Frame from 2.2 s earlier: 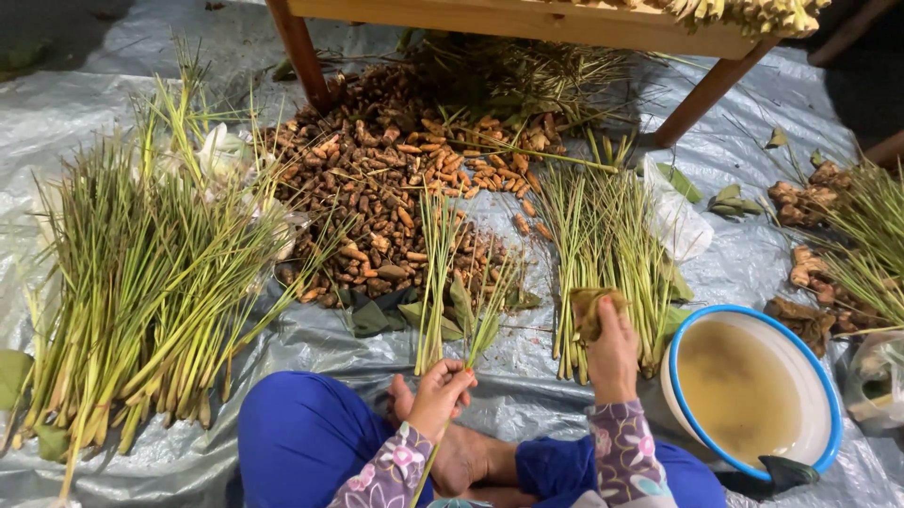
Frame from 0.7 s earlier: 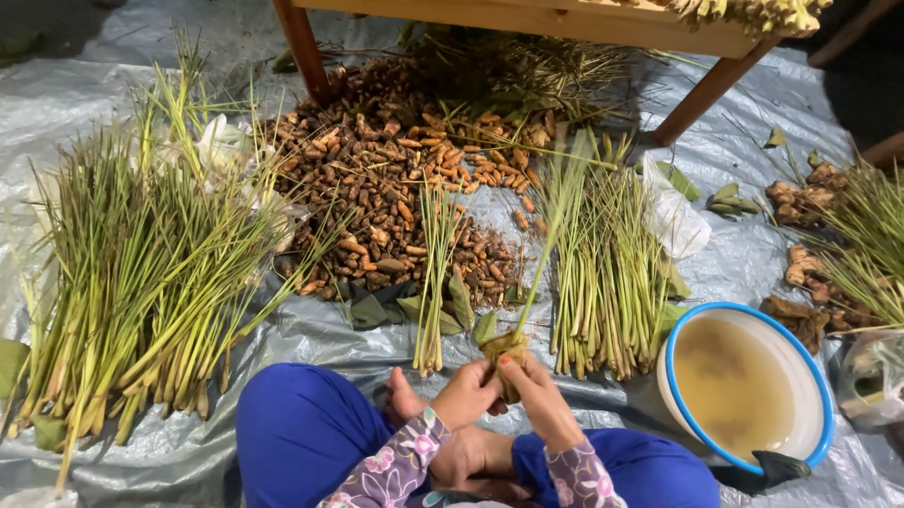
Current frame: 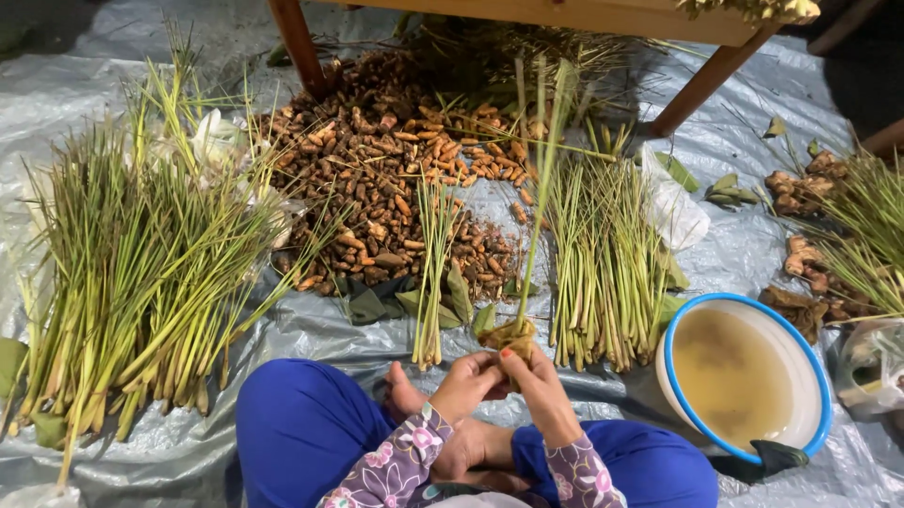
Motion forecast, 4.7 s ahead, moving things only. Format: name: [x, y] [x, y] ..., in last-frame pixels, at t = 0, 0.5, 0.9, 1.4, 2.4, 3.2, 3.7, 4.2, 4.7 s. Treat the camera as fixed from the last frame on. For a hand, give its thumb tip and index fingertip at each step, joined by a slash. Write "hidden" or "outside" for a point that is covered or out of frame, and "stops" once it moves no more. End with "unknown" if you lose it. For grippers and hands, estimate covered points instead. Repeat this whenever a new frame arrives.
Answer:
brown wiping rag: [510, 341] [522, 344] [529, 333] [516, 355] [518, 347] [517, 346] [513, 346] [513, 347] [520, 342]
lemongrass stalk: [534, 247] [547, 261] [547, 258] [537, 236] [558, 272] [548, 287] [545, 291] [543, 296] [542, 310]
left hand: [508, 365]/[513, 362] [519, 390]/[523, 388] [512, 382]/[520, 382] [512, 381]/[510, 391] [519, 381]/[514, 380] [512, 409]/[504, 401] [506, 398]/[509, 396] [507, 397]/[508, 400] [499, 412]/[506, 419]
right hand: [502, 354]/[499, 359] [519, 340]/[510, 342] [551, 328]/[522, 314] [514, 356]/[515, 363] [512, 357]/[502, 348] [518, 344]/[510, 348] [514, 345]/[506, 353] [516, 345]/[502, 348] [522, 338]/[505, 342]

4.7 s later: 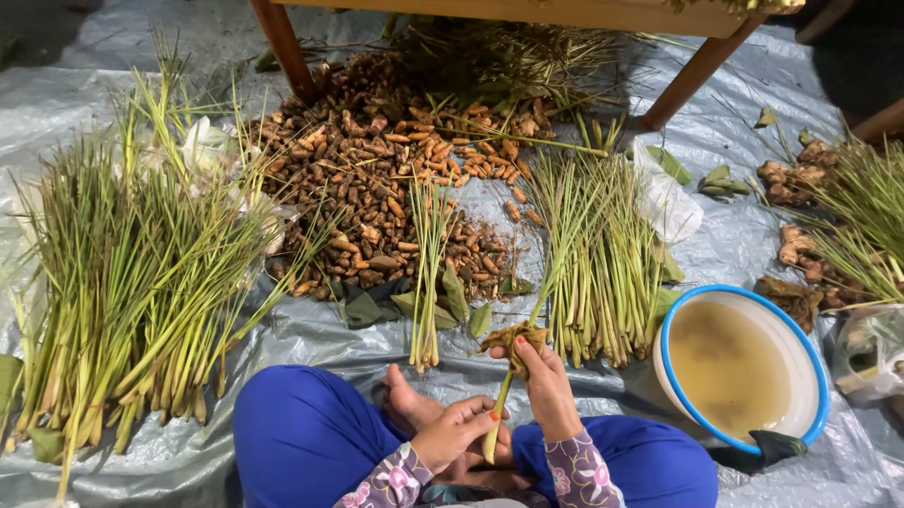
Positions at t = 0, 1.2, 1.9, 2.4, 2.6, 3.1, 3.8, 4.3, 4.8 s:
lemongrass stalk: [537, 310] [530, 318] [528, 329] [523, 331] [522, 332] [518, 346] [512, 348] [511, 348] [510, 355]
left hand: [497, 414]/[504, 420] [505, 386]/[513, 389] [500, 397]/[506, 400] [494, 401]/[498, 406] [499, 387]/[496, 393] [490, 391]/[502, 393] [486, 389]/[496, 393] [476, 396]/[489, 398] [473, 402]/[487, 404]
right hand: [517, 339]/[501, 344] [513, 340]/[497, 346] [523, 333]/[515, 334] [522, 328]/[514, 327] [518, 330]/[509, 330] [522, 332]/[514, 329] [519, 330]/[509, 330] [523, 329]/[513, 328] [525, 328]/[517, 327]

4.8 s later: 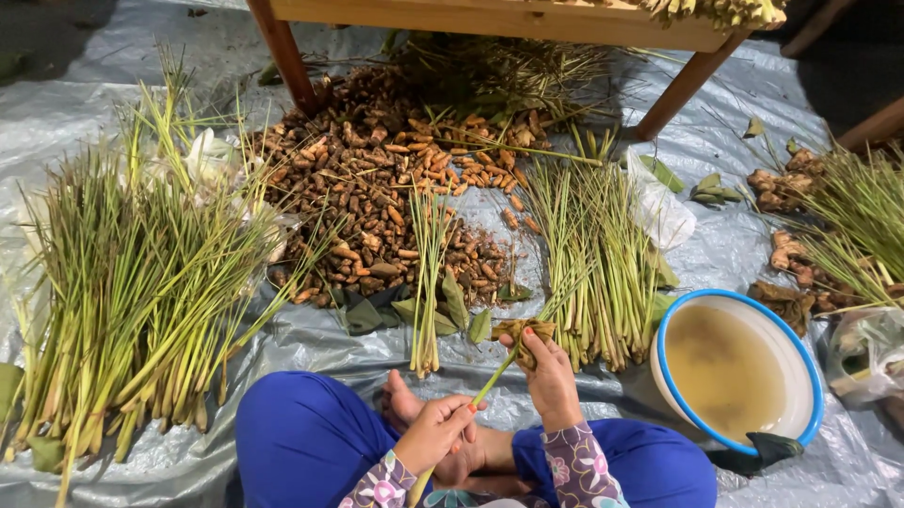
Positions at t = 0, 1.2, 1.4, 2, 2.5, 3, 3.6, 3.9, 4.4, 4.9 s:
brown wiping rag: [524, 337] [533, 334] [535, 332] [544, 328] [551, 316] [561, 303] [562, 295] stops
lemongrass stalk: [510, 358] [506, 366] [505, 369] [502, 376] [498, 375] stops
left hand: [475, 405]/[488, 408] [462, 418]/[477, 418] [461, 419]/[476, 421] [456, 427]/[469, 430] [457, 424]/[470, 422] [452, 423]/[467, 421] stops
right hand: [525, 332]/[517, 331] [535, 328]/[526, 325] [538, 327]/[531, 324] [547, 323]/[538, 319] [555, 309]/[547, 305] [566, 296]/[557, 292] [567, 290]/[561, 286] [573, 285]/[561, 284] stops

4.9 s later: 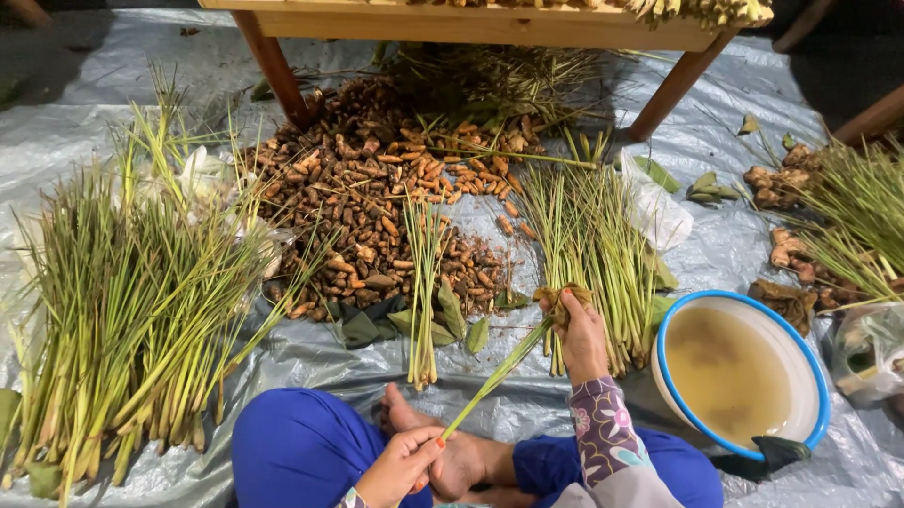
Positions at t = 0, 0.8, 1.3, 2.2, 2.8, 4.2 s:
brown wiping rag: [562, 303] [580, 317] [496, 365] [523, 345] [493, 378] [499, 377]
lemongrass stalk: [487, 388] [465, 358] [505, 346] [535, 306] [529, 301] [522, 320]
left hand: [444, 440]/[457, 439] [456, 386]/[470, 383] [490, 389]/[491, 390] [486, 428]/[494, 424] [495, 398]/[502, 404] [497, 414]/[507, 407]
right hand: [566, 292]/[558, 290] [591, 313]/[579, 306] [496, 363]/[495, 380] [538, 338]/[508, 333] [493, 374]/[501, 391] [498, 368]/[498, 386]

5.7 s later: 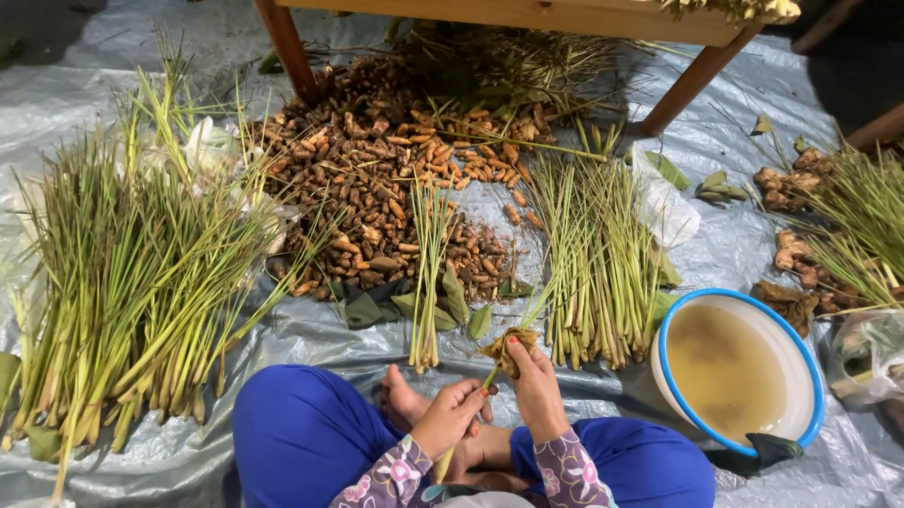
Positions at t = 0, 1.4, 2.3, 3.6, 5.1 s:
brown wiping rag: [511, 349] [534, 337] [541, 333] [570, 307] [561, 343]
lemongrass stalk: [514, 340] [500, 372] [492, 376] [487, 381] [427, 276]
left hand: [486, 389]/[498, 395] [464, 420]/[477, 420] [448, 427]/[459, 432] [437, 433]/[450, 438] [420, 319]/[430, 307]
right hand: [511, 342]/[504, 347] [534, 330]/[532, 328] [540, 327]/[539, 325] [575, 299]/[572, 297] [566, 339]/[555, 334]

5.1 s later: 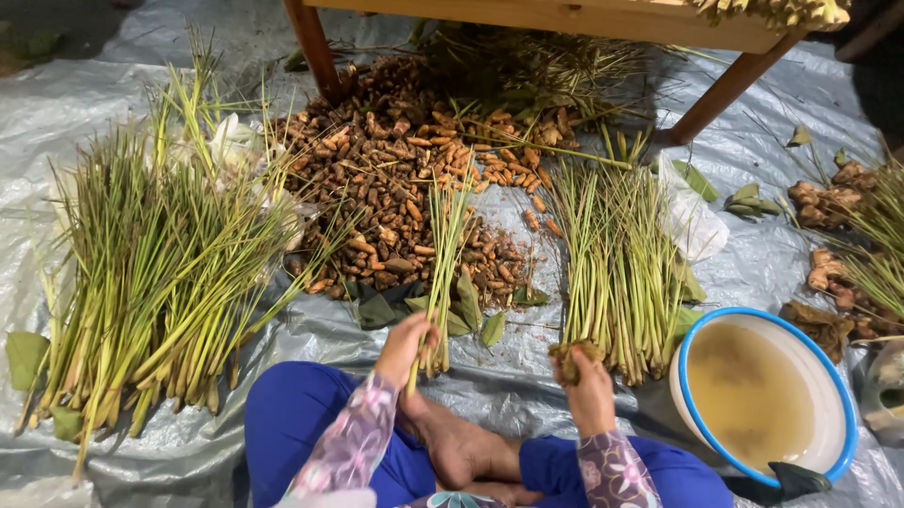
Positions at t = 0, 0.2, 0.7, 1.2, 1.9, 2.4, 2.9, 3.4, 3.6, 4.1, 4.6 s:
brown wiping rag: [572, 358] [556, 370] [557, 371] [577, 381] [602, 384] [602, 377] [595, 371] [551, 359] [549, 360] [539, 362] [518, 371]
lemongrass stalk: [438, 282] [439, 264] [442, 275] [450, 271] hidden hidden hidden hidden hidden hidden hidden
lemongrass stalk: hidden hidden hidden hidden [570, 280] [574, 280] [572, 284] [584, 303] [583, 306] [570, 307] [542, 295]
left hand: [428, 325]/[440, 314] [429, 299]/[433, 285] [432, 305]/[430, 300] [459, 297]/[455, 287] [564, 340]/[557, 346] [570, 344]/[565, 346] [556, 348]/[555, 346] [546, 366]/[549, 365] [542, 368]/[544, 366] [538, 381]/[537, 373] [516, 398]/[522, 398]
right hand: [577, 355]/[566, 348] [558, 365]/[552, 360] [559, 365]/[554, 362] [581, 378]/[578, 367] [586, 398]/[603, 381] [610, 381]/[611, 372] [606, 379]/[604, 375] [556, 367]/[546, 367] [552, 363]/[546, 359] [545, 359]/[542, 356] [527, 363]/[524, 366]

